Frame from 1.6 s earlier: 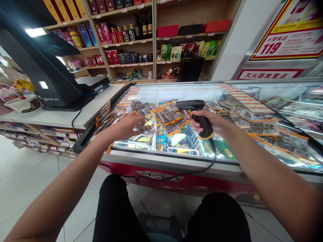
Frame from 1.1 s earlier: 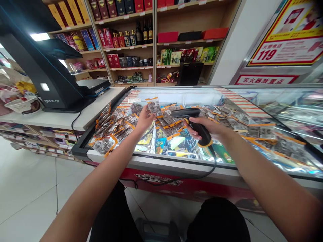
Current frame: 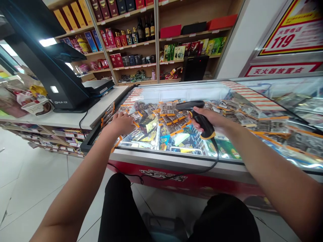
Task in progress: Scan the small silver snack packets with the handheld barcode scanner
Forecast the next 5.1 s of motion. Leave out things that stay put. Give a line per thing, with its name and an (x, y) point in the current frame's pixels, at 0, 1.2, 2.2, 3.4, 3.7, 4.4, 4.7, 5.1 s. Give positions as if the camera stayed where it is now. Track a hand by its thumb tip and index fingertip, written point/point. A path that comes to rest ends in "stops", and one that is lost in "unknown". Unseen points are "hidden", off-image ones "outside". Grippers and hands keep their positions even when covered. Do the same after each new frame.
black and orange barcode scanner: (198, 116) (197, 117) (194, 120) (223, 96) (223, 97) (214, 103) (214, 102) (210, 106)
silver snack packet with orange edges: hidden (150, 104) (156, 111) hidden hidden hidden hidden hidden
left hand: (135, 127)/(135, 123) (149, 99)/(151, 93) (154, 101)/(162, 98) unknown
right hand: (190, 106)/(190, 118) (190, 108)/(190, 119) (188, 115)/(188, 126) (228, 85)/(216, 99) (233, 86)/(216, 98) (216, 95)/(203, 107) (217, 95)/(203, 107) (209, 96)/(199, 110)

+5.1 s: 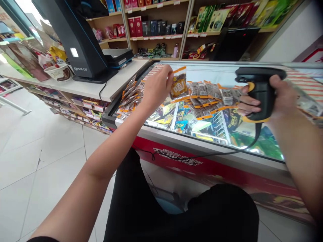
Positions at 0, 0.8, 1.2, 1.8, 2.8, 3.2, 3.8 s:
black and orange barcode scanner: (262, 90) (245, 105) (244, 106) (280, 81) (264, 88) (259, 91) (244, 99)
silver snack packet with orange edges: (178, 83) (191, 94) (192, 92) (203, 80) hidden hidden hidden
silver snack packet with orange edges: hidden hidden hidden hidden (155, 93) (174, 85) (183, 81)
left hand: (173, 76)/(171, 76) (196, 85)/(188, 84) (194, 84)/(187, 85) (202, 67)/(199, 71) (154, 96)/(155, 95) (171, 84)/(171, 84) (184, 79)/(178, 84)
right hand: (266, 77)/(245, 94) (241, 98)/(231, 110) (241, 99)/(232, 115) (286, 64)/(262, 87) (270, 74)/(250, 90) (261, 78)/(246, 93) (243, 90)/(229, 106)

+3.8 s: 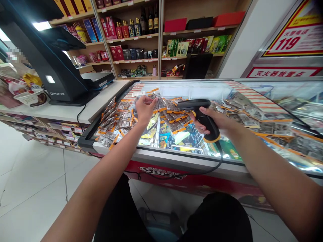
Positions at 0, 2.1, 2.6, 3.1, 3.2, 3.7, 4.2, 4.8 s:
black and orange barcode scanner: (201, 115) (221, 99) (206, 115) (214, 105) (221, 100) (221, 101) (218, 102) (211, 109)
silver snack packet with orange edges: hidden (140, 96) (162, 101) (164, 97) (166, 98) (175, 99) stops
silver snack packet with orange edges: hidden hidden hidden hidden hidden hidden (134, 125) (148, 105)
left hand: (157, 98)/(152, 103) (143, 97)/(139, 97) (161, 101)/(156, 102) (163, 96)/(160, 96) unknown
right hand: (197, 108)/(194, 120) (219, 88)/(212, 101) (202, 106)/(196, 118) (212, 94)/(204, 107) (221, 85)/(212, 100) (220, 86)/(212, 100) (214, 90)/(209, 102) (209, 99)/(203, 109)

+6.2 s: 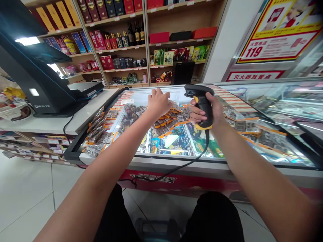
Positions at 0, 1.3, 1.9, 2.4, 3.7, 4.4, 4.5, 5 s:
black and orange barcode scanner: (202, 102) (191, 113) (184, 116) (189, 112) (207, 100) (193, 111) (190, 114) (183, 119)
silver snack packet with orange edges: hidden (133, 111) (146, 109) (146, 107) hidden hidden hidden hidden
silver snack packet with orange edges: hidden hidden hidden hidden hidden (133, 95) (138, 99) (144, 102)
left hand: (169, 103)/(169, 99) (134, 110)/(135, 107) (145, 113)/(145, 106) (146, 109)/(143, 100) (102, 115)/(99, 115) (135, 102)/(129, 101) (143, 105)/(136, 104) (149, 110)/(141, 109)
right hand: (204, 92)/(195, 104) (188, 104)/(184, 113) (183, 107)/(179, 120) (190, 102)/(183, 115) (205, 91)/(198, 102) (191, 103)/(186, 113) (188, 107)/(182, 116) (177, 112)/(177, 124)

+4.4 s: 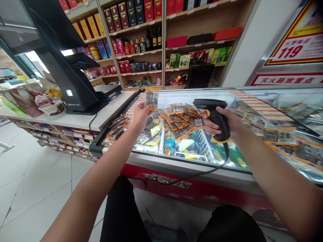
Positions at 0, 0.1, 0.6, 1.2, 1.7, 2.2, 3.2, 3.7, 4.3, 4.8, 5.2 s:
black and orange barcode scanner: (216, 116) (212, 119) (203, 123) (207, 119) (208, 121) (206, 121) (207, 121) (206, 122) (205, 123) (200, 125) (202, 124)
silver snack packet with orange edges: (152, 98) (156, 102) (162, 105) (153, 117) (159, 121) hidden hidden hidden hidden hidden hidden
silver snack packet with orange edges: hidden hidden hidden hidden hidden hidden hidden (149, 108) (149, 112) (153, 114) (149, 117)
left hand: (153, 105)/(148, 103) (161, 108)/(154, 106) (167, 113)/(159, 112) (155, 121)/(150, 118) (163, 125)/(158, 123) (123, 117)/(119, 116) unknown
right hand: (214, 108)/(207, 117) (210, 111)/(202, 120) (198, 116)/(196, 128) (203, 110)/(198, 122) (201, 110)/(198, 121) (198, 112)/(196, 123) (202, 114)/(197, 124) (199, 114)/(197, 125) (200, 116)/(196, 126) (194, 119)/(193, 131) (196, 117)/(194, 128)

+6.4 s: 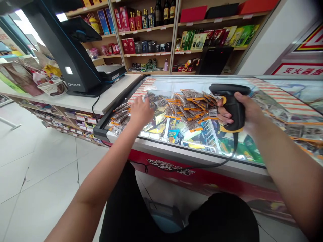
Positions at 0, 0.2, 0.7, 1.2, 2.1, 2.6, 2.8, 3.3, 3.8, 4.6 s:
black and orange barcode scanner: (233, 103) (230, 104) (228, 105) (222, 111) (221, 114) (222, 114) (221, 113) (222, 112) (220, 114) (217, 111)
silver snack packet with orange edges: hidden hidden (146, 85) (160, 97) (161, 101) (157, 104) (156, 105) hidden hidden hidden
silver snack packet with orange edges: hidden hidden hidden hidden hidden hidden hidden hidden (130, 102) (158, 103)
left hand: (151, 109)/(150, 101) (124, 105)/(121, 106) (138, 85)/(141, 93) (161, 96)/(162, 98) (164, 94)/(171, 95) unknown
right hand: (226, 91)/(220, 105) (225, 92)/(218, 105) (228, 96)/(216, 107) (219, 102)/(209, 114) (218, 107)/(210, 119) (219, 106)/(210, 118) (219, 104)/(210, 116) (218, 104)/(211, 117) (214, 105)/(209, 116) (212, 103)/(204, 116)

